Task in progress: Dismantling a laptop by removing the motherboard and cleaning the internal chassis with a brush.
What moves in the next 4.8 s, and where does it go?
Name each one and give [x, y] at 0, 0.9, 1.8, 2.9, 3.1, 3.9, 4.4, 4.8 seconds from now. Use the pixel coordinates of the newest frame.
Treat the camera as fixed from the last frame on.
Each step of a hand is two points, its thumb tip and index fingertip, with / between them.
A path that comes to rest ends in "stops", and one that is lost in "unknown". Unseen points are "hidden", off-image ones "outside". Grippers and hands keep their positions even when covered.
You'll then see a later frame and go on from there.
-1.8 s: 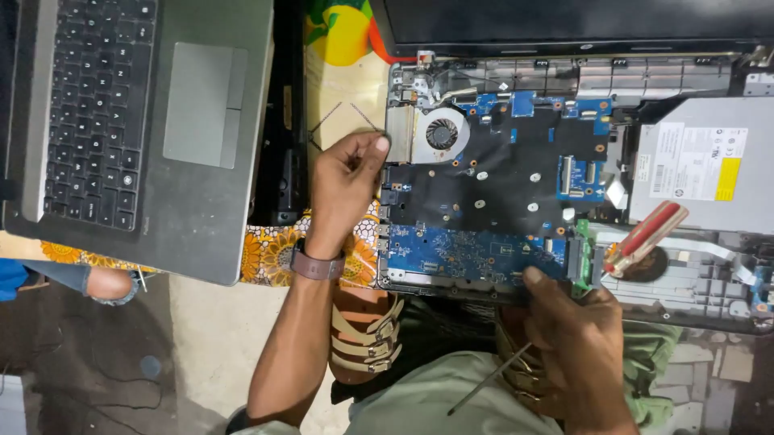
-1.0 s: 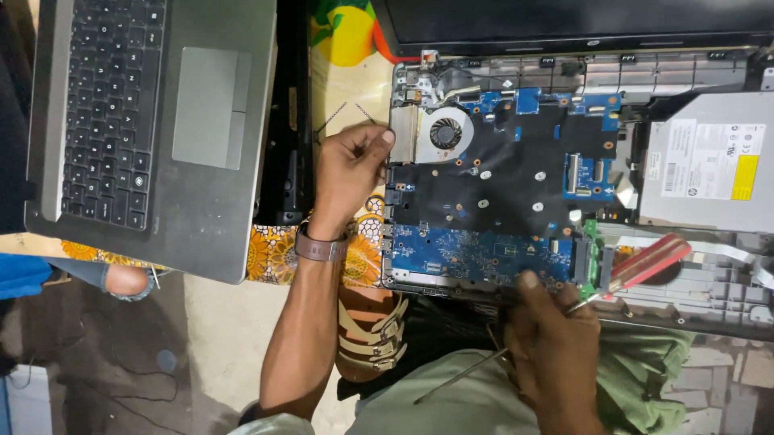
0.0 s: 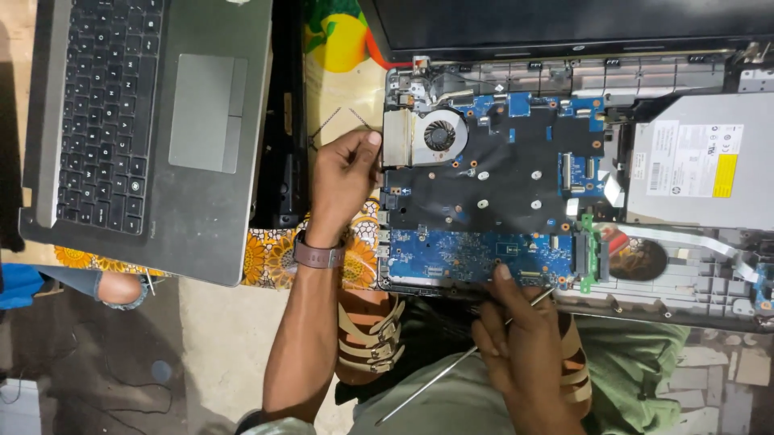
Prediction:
red-handled screwdriver: [541, 298] [543, 296] [617, 304] [648, 301] [656, 297] [650, 298] [615, 315] [576, 324]
left hand: [378, 135]/[378, 163] [370, 175]/[380, 111] [410, 184]/[435, 180] [360, 201]/[391, 131] [357, 212]/[392, 135] [358, 237]/[404, 179] [461, 171]/[463, 140] [467, 113]/[445, 154]
right hand: [500, 268]/[530, 318] [504, 269]/[525, 307] [585, 276]/[563, 295] [606, 268]/[604, 286] [607, 265]/[613, 291] [594, 277]/[582, 277] [560, 284]/[563, 303] [522, 297]/[533, 322]

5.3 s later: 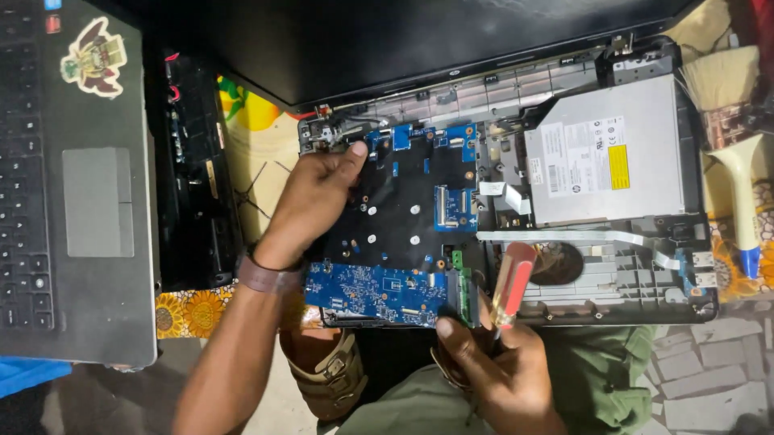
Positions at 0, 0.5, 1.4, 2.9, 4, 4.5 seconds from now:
blue and black motherboard: [393, 226] [399, 223] [405, 219] [405, 216] [374, 228] [370, 220]
red-handled screwdriver: [496, 336] [508, 321] [529, 303] [539, 293] [541, 289] [546, 281]
left hand: [362, 145]/[330, 189] [350, 176]/[363, 186] [370, 191]/[370, 179] [361, 170]/[368, 185] [357, 350]/[335, 336] [374, 344]/[372, 334]
right hand: [445, 324]/[437, 309] [463, 315]/[463, 274] [480, 303]/[499, 295] [490, 293]/[511, 283] [489, 287]/[481, 247] [473, 295]/[479, 231]

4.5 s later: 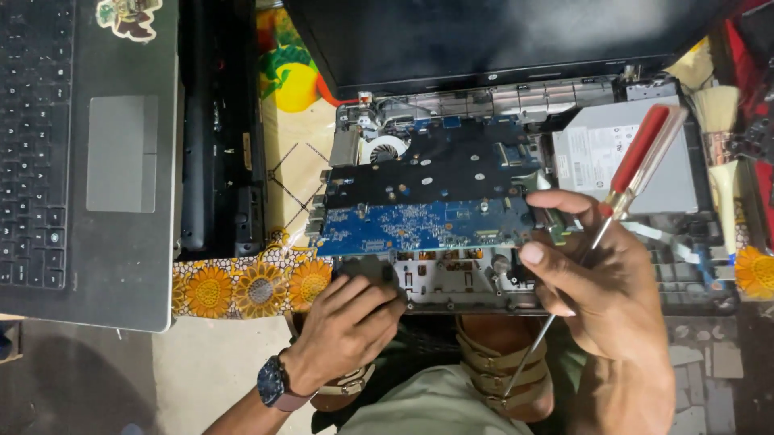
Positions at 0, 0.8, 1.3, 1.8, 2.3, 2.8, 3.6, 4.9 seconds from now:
blue and black motherboard: [429, 185] [422, 159] [421, 153] [421, 145] [428, 165] [433, 200] stops
red-handled screwdriver: [595, 242] [606, 190] [612, 177] [619, 166] [613, 195] [579, 258] [562, 266] [548, 276]
left hand: [399, 318]/[400, 307] [395, 303]/[386, 304] [394, 298]/[384, 302] [390, 295]/[386, 295] [393, 304]/[394, 299] [395, 311]/[402, 303] [370, 259]/[379, 243] [390, 160]/[396, 181]
right hand: [527, 254]/[530, 202] [540, 197]/[542, 152] [540, 183]/[546, 135] [550, 160]/[545, 131] [565, 203]/[541, 165] [532, 266]/[541, 194] [529, 275]/[531, 241] [511, 273]/[522, 247]

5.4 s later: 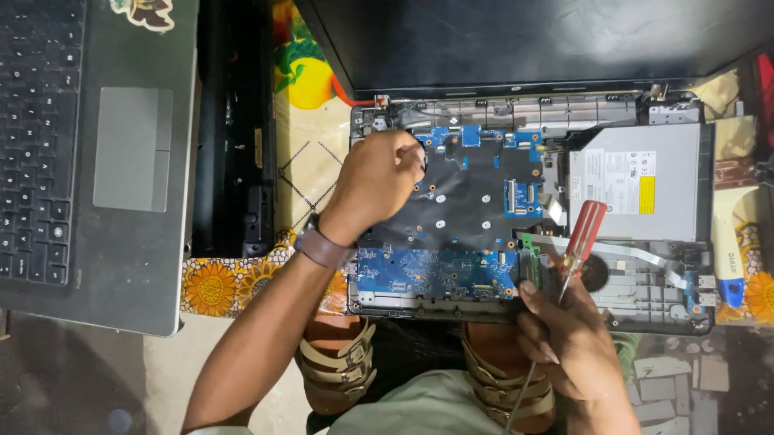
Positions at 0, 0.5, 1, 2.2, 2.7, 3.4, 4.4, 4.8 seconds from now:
blue and black motherboard: [450, 214] [448, 213] [448, 214] [446, 210] [447, 207] [435, 210] [440, 200] [432, 177]
red-handled screwdriver: [561, 294] [559, 296] [560, 297] [569, 295] [593, 285] [595, 285] [615, 273] [625, 231]
left hand: [418, 149]/[422, 171] [437, 161]/[410, 184] [423, 156]/[399, 170] [409, 159]/[423, 161] [351, 199]/[353, 167] [319, 204]/[339, 191] [388, 327]/[398, 319] [387, 325]/[386, 317]
right hand: [528, 295]/[532, 254] [523, 291]/[529, 252] [523, 295]/[531, 260] [526, 294]/[533, 257] [548, 280]/[547, 226] [528, 299]/[540, 254] [546, 275]/[550, 225] [555, 229]/[557, 187]

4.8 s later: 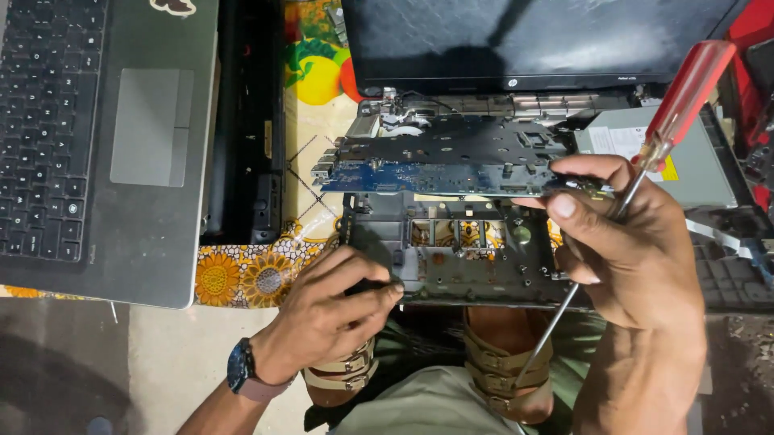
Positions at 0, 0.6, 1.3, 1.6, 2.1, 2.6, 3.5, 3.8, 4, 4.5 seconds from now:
blue and black motherboard: [441, 158] [447, 147] [455, 135] [452, 135] [451, 128] [447, 132] [445, 137] [445, 140] [447, 139] [443, 145]
red-handled screwdriver: [623, 205] [630, 185] [642, 165] [641, 162] [643, 164] [637, 159] [633, 164] [632, 167] [629, 169] [624, 181]
opened black laptop chassis with screen: [538, 197] [538, 197] [538, 197] [538, 197] [538, 197] [538, 197] [538, 197] [548, 187] [549, 184] [544, 188]
left hand: [395, 302]/[395, 294] [397, 267]/[407, 236] [399, 170]/[432, 174] [432, 150]/[442, 154] [442, 155]/[443, 174] [414, 199]/[422, 197] [410, 329]/[411, 346] [377, 243]/[399, 227] [381, 219]/[412, 201] [390, 214]/[418, 200]
right hand: [557, 205]/[559, 167] [568, 182]/[568, 146] [574, 155]/[579, 131] [574, 154]/[581, 129] [576, 154]/[581, 133] [571, 148]/[575, 133] [578, 163]/[576, 138] [575, 169]/[570, 147] [573, 167]/[574, 148] [569, 183]/[563, 161]

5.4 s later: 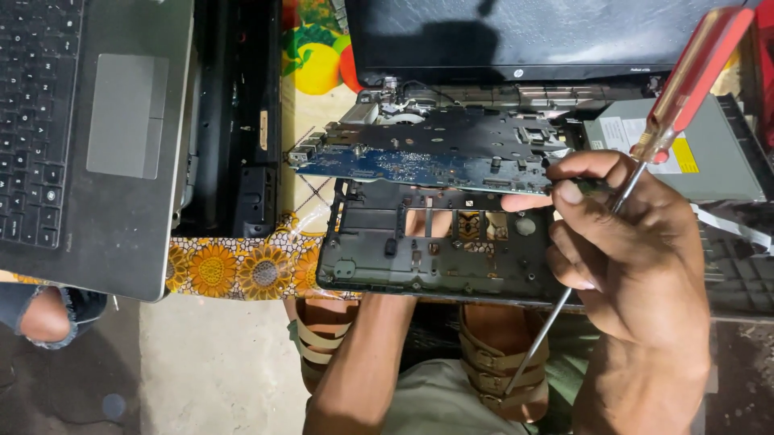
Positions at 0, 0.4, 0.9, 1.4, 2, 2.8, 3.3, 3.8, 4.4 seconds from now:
blue and black motherboard: [435, 151] [432, 150] [432, 153] [435, 170] [440, 186] [443, 194] [440, 192] [439, 189] [431, 193]
red-handled screwdriver: [622, 198] [619, 199] [619, 199] [609, 233] [589, 259] [592, 302] [620, 338] hidden hidden
left hand: [381, 197]/[400, 192] [375, 204]/[393, 201] [386, 221]/[408, 223] [395, 221]/[423, 222] [363, 334]/[317, 305] [332, 273]/[368, 223] [329, 268]/[360, 226] [372, 254]/[361, 208] [345, 243]/[373, 232]
right hand: [563, 202]/[555, 177] [563, 195]/[556, 175] [556, 206]/[551, 175] [568, 243]/[547, 205] [554, 269]/[533, 252] [563, 309]/[531, 268] [595, 342]/[554, 296] unknown

